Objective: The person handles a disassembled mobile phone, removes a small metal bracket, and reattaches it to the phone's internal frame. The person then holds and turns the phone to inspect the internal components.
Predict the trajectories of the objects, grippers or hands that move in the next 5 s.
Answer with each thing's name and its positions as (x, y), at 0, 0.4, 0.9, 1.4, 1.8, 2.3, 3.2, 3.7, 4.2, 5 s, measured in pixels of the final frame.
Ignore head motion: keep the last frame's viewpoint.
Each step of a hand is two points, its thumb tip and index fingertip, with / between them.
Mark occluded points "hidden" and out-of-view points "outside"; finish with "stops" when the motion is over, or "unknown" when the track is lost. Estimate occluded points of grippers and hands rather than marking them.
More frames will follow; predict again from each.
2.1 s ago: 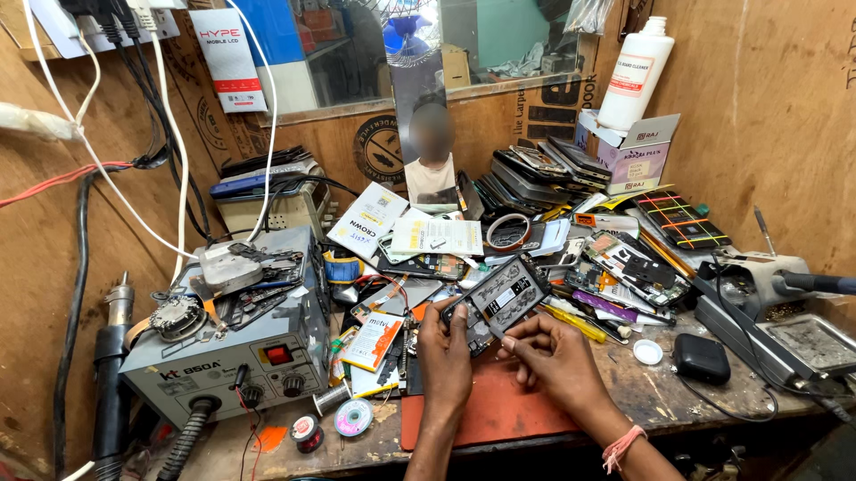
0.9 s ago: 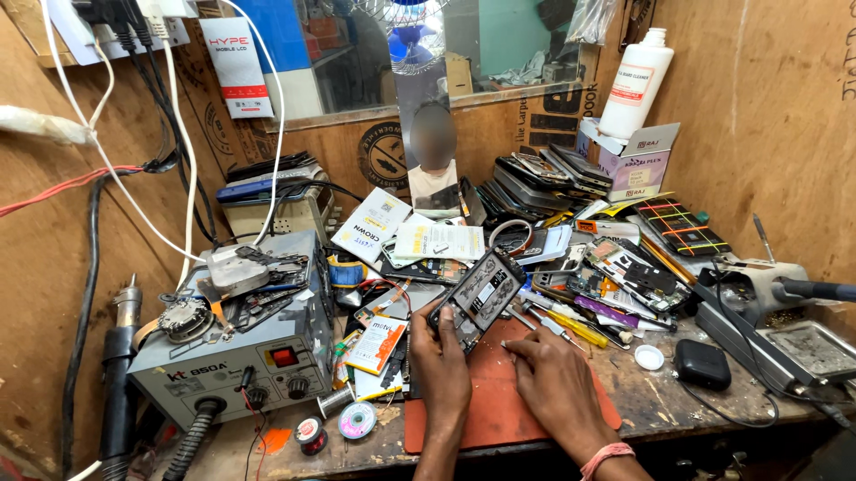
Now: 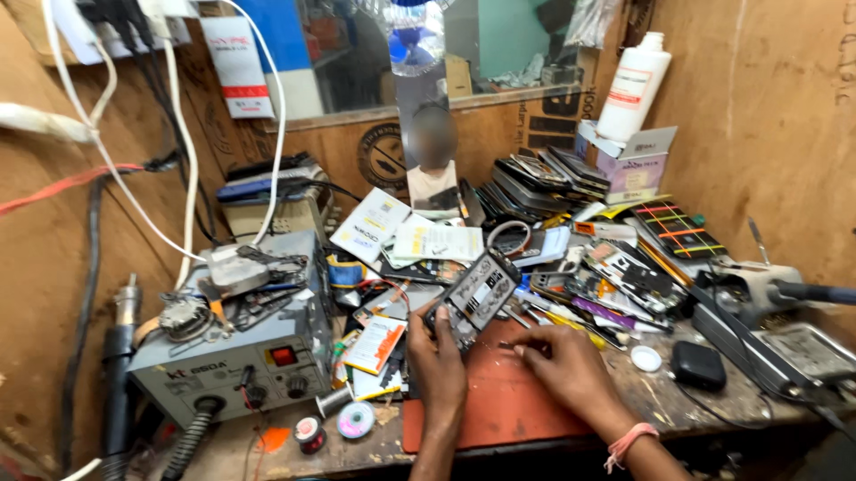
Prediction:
disassembled phone frame: (473, 302) (476, 305) (492, 315) (496, 327) (496, 324) (499, 326) (501, 326) (503, 330) stops
left hand: (440, 308)/(442, 303) (444, 311)/(444, 310) (463, 316)/(466, 316) (462, 315)/(466, 311) (455, 311)/(460, 308) (463, 313)/(465, 309) (476, 333)/(469, 313) (479, 332)/(473, 315) (481, 334)/(478, 317) (478, 335)/(485, 317)
right hand: (520, 349)/(512, 338) (518, 344)/(520, 350) (523, 346)/(532, 359) (529, 350)/(537, 358) (543, 338)/(542, 344) (524, 339)/(524, 341) (522, 347)/(518, 342) (511, 357)/(512, 350) stops

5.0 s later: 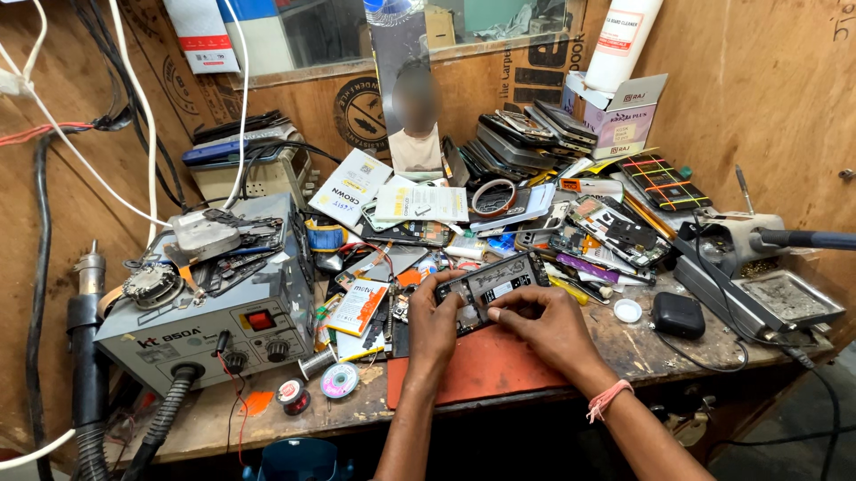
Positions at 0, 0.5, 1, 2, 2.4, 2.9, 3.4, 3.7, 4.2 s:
disassembled phone frame: (487, 291) (485, 291) (487, 291) (489, 291) (478, 283) (462, 268) (502, 281) stops
small metal bracket: (486, 314) (482, 317) (482, 315) (487, 312) (503, 298) hidden hidden hidden hidden
left hand: (457, 293)/(464, 275) (456, 292)/(463, 276) (458, 296)/(465, 274) (456, 297)/(466, 277) (444, 292)/(448, 268) (433, 281)/(423, 259) (473, 296)/(459, 260) (480, 294)/(464, 259) (477, 285)/(464, 261)
right hand: (493, 314)/(493, 308) (492, 319)/(493, 311) (490, 318)/(489, 308) (492, 311)/(494, 309) (510, 298)/(511, 300) (527, 290)/(534, 269) (536, 275)/(539, 265) stops

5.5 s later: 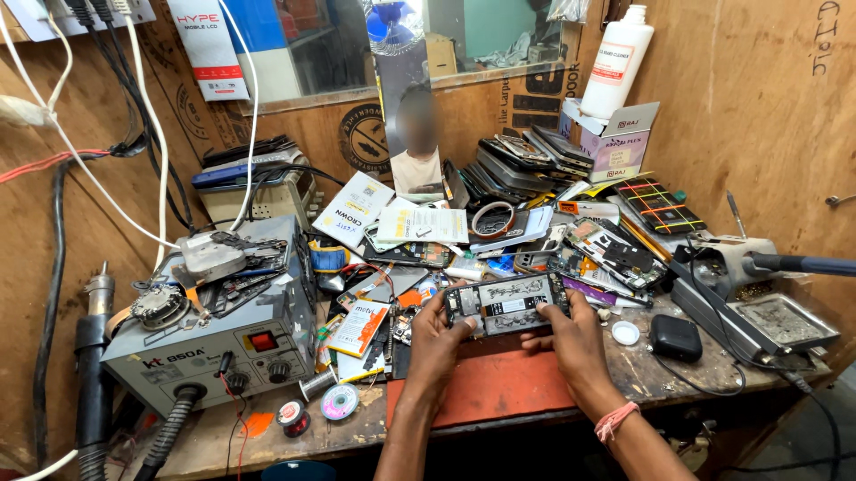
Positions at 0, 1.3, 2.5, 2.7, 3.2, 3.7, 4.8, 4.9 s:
disassembled phone frame: (506, 306) (505, 309) (502, 302) (487, 300) (517, 282) (518, 281) (516, 287) (503, 292)
left hand: (474, 322)/(465, 284) (478, 320)/(468, 291) (459, 301)/(461, 291) (440, 295)/(446, 289) (477, 326)/(469, 300) (466, 322)/(453, 307) (462, 300)/(463, 316) (439, 293)/(449, 310)
right hand: (544, 303)/(541, 299) (543, 306)/(543, 297) (544, 302)/(539, 297) (511, 319)/(557, 261) (511, 304)/(537, 275) (514, 304)/(537, 277) (517, 306)/(524, 291) (507, 320)/(521, 294)

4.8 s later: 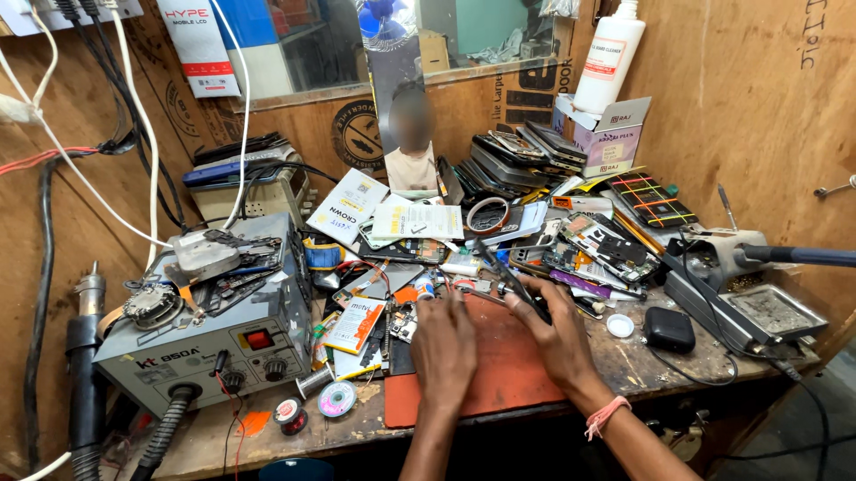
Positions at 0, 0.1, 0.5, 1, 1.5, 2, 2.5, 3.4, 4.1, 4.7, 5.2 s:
disassembled phone frame: (511, 281) (498, 286) (487, 337) (486, 330) (492, 330) stops
small phone circuit board: (403, 323) (403, 323) (408, 323) (415, 323) (420, 313) (439, 312) (458, 311) (458, 314) (460, 320) (466, 310) (467, 313)
left hand: (457, 294)/(458, 310) (434, 287)/(444, 304) (411, 288)/(439, 282) (355, 312)/(399, 296) (425, 323)/(402, 288) (432, 327)/(405, 283) (466, 316)/(441, 280) (466, 316)/(448, 286) (475, 330)/(448, 307) (473, 317)/(447, 291) (483, 314)/(443, 298)
right hand: (512, 299)/(519, 284) (502, 313)/(516, 288) (494, 368)/(491, 309) (482, 359)/(499, 307) (482, 356)/(503, 302) (483, 355)/(500, 302) (484, 355)/(498, 301) (487, 352)/(502, 314) (492, 346)/(502, 300) (486, 349)/(504, 299) (494, 342)/(501, 297)

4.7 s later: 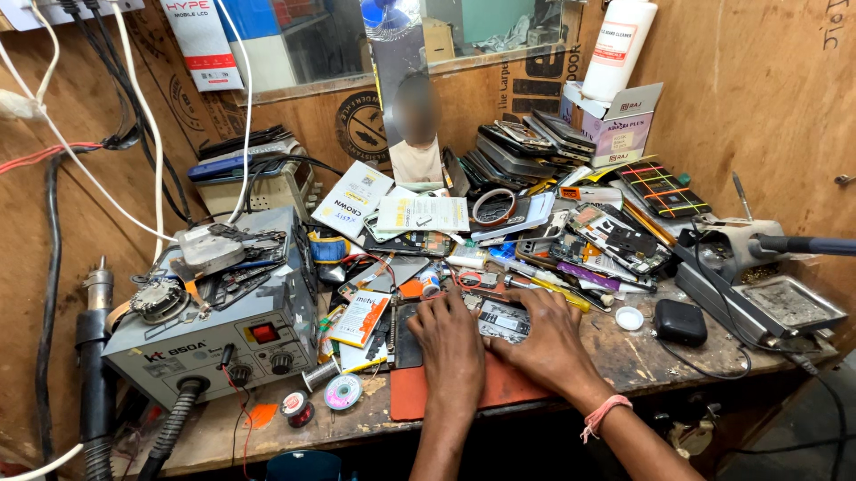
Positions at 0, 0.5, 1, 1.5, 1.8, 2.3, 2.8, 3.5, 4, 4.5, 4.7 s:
small phone circuit board: (469, 305) (471, 308) (470, 307) (470, 306) (464, 310) (465, 310) (466, 307) (481, 293) (501, 294) (456, 301) (448, 298)
left hand: (477, 312)/(451, 286) (487, 309)/(447, 292) (473, 293)/(450, 286) (457, 305)/(449, 293) (441, 317)/(443, 291) (445, 315)/(443, 292) (451, 298)/(445, 288) (451, 282)/(464, 277) (462, 291)/(466, 281) (458, 288)/(453, 285) (449, 288)/(445, 287)
right hand: (490, 344)/(508, 293) (497, 337)/(505, 292) (498, 342)/(505, 294) (491, 345)/(505, 293) (488, 348)/(504, 290) (487, 347)/(504, 291) (488, 345)/(504, 290) (503, 307)/(508, 290) (520, 305)/(514, 289) (537, 296)/(536, 274) (502, 345)/(505, 291)

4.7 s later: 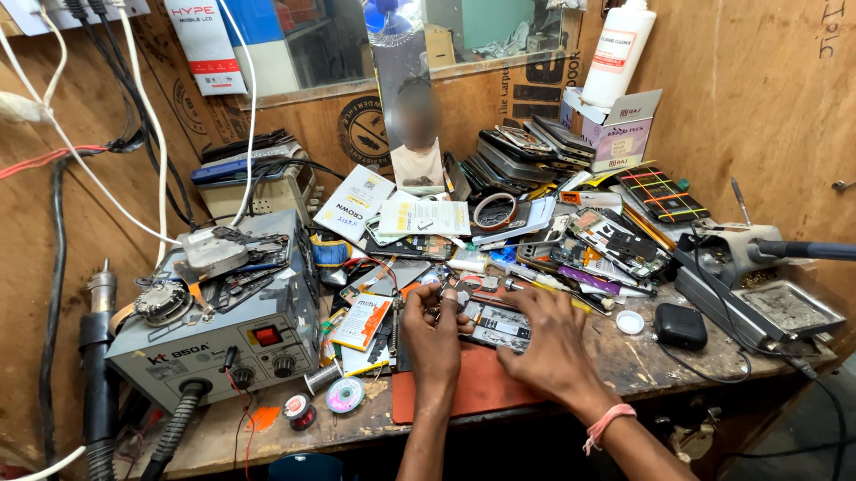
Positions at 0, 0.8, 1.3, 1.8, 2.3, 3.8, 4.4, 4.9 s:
disassembled phone frame: (504, 327) (505, 323) (506, 320) (522, 252) (498, 248) (493, 256) stops
right hand: (503, 347)/(506, 293) (503, 354)/(516, 292) (506, 356)/(517, 289) (537, 254)/(530, 232) (514, 240)/(506, 223) (531, 307)/(531, 301) (531, 307)/(518, 284) (514, 296)/(521, 297)

